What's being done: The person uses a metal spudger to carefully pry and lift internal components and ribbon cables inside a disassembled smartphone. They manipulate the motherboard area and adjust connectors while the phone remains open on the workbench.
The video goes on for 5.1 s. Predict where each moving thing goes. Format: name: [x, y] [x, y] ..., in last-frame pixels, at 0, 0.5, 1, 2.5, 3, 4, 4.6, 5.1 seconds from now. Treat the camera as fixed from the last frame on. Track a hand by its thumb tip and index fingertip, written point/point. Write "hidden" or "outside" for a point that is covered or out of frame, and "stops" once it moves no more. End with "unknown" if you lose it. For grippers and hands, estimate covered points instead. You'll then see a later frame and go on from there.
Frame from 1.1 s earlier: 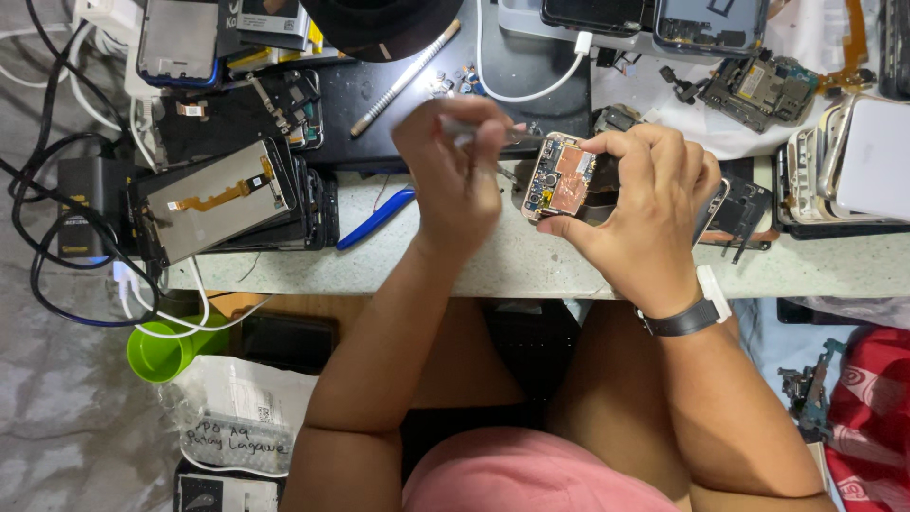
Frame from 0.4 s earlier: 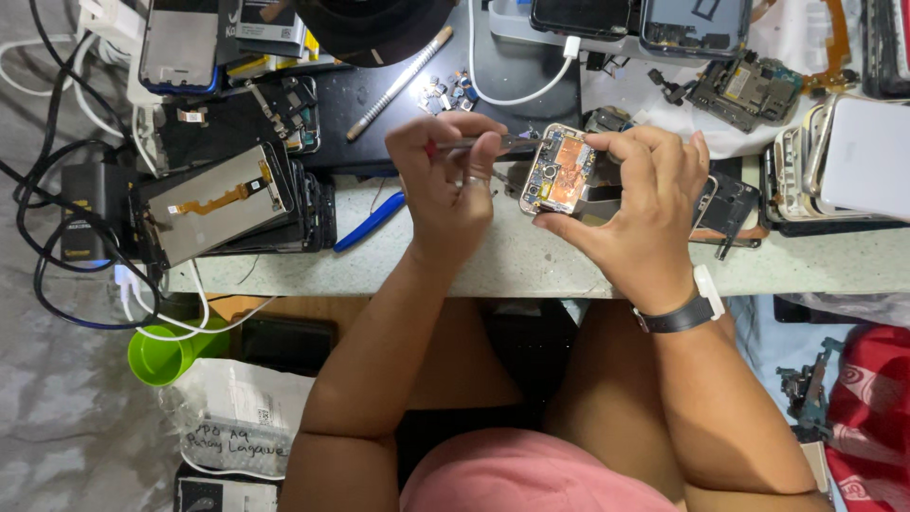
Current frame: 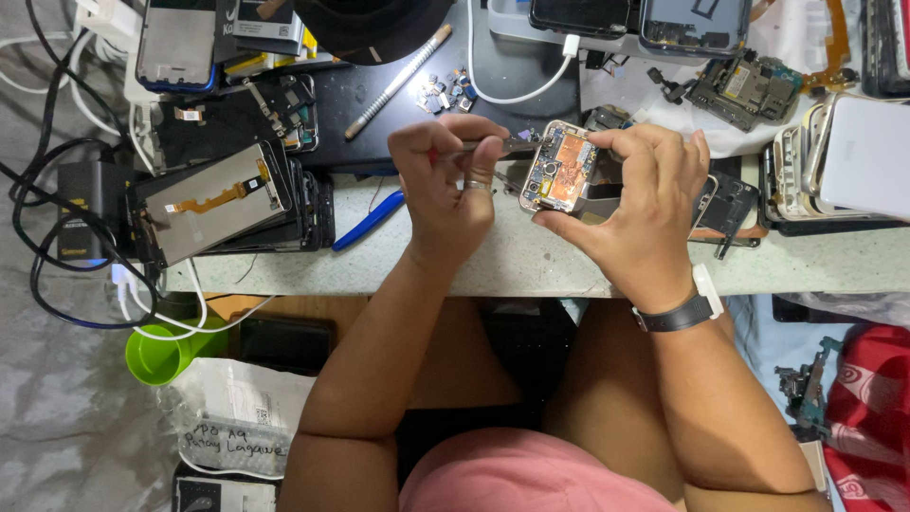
red-capped precision screwdriver: [478, 146] [472, 137] [471, 138] [423, 238] [426, 237] [400, 251] stops
metal spudger: [505, 179] [505, 179] [505, 179] [505, 179] [505, 179] [493, 191] [467, 141] [466, 132]
left hand: [493, 142]/[453, 141] [484, 126]/[438, 120] [484, 127]/[438, 124] [423, 242]/[424, 231] [471, 224]/[467, 215] [513, 213]/[508, 203] [495, 147]/[466, 129] [493, 140]/[469, 121]
right hand: [537, 218]/[601, 138] [538, 218]/[599, 138] [539, 217]/[598, 137] [534, 215]/[596, 143] [535, 214]/[597, 145] [553, 204]/[615, 134] [530, 220]/[576, 146] [531, 228]/[571, 151]

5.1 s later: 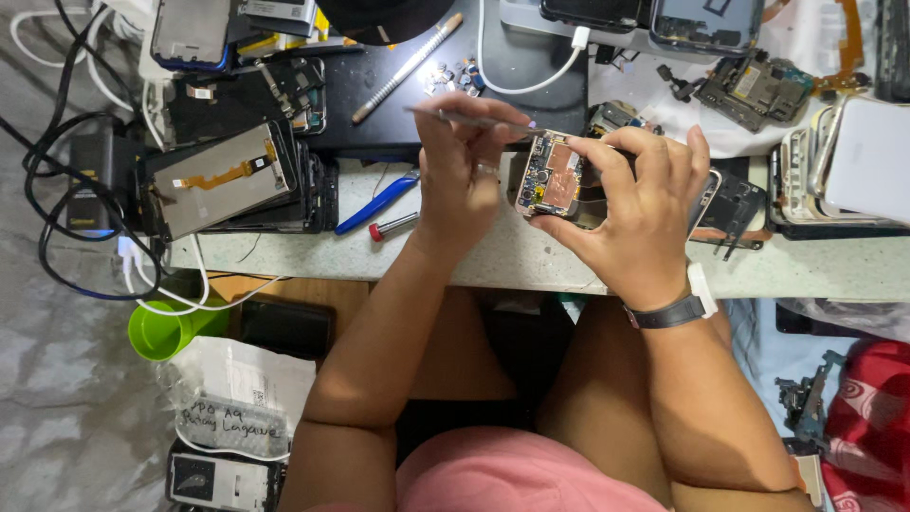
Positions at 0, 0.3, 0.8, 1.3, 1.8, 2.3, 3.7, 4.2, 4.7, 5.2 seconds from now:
opened smartphone with exposed motherboard: [586, 185] [585, 187] [580, 193] [573, 202] [575, 202] [580, 192] [592, 169] stops
metal spudger: [473, 121] [475, 121] [461, 106] [454, 98] [444, 121] [447, 129] [479, 140] stops
left hand: [499, 130]/[477, 109] [502, 128]/[478, 95] [490, 116]/[446, 67] [480, 115]/[435, 52] [470, 130]/[433, 96] [469, 137]/[421, 108] [507, 141]/[478, 129] [498, 139]/[476, 127] stops
right hand: [534, 220]/[577, 144] [536, 223]/[576, 145] [534, 232]/[565, 157] [529, 240]/[555, 168] [531, 235]/[554, 172] [535, 228]/[567, 155] [543, 204]/[593, 132] stops

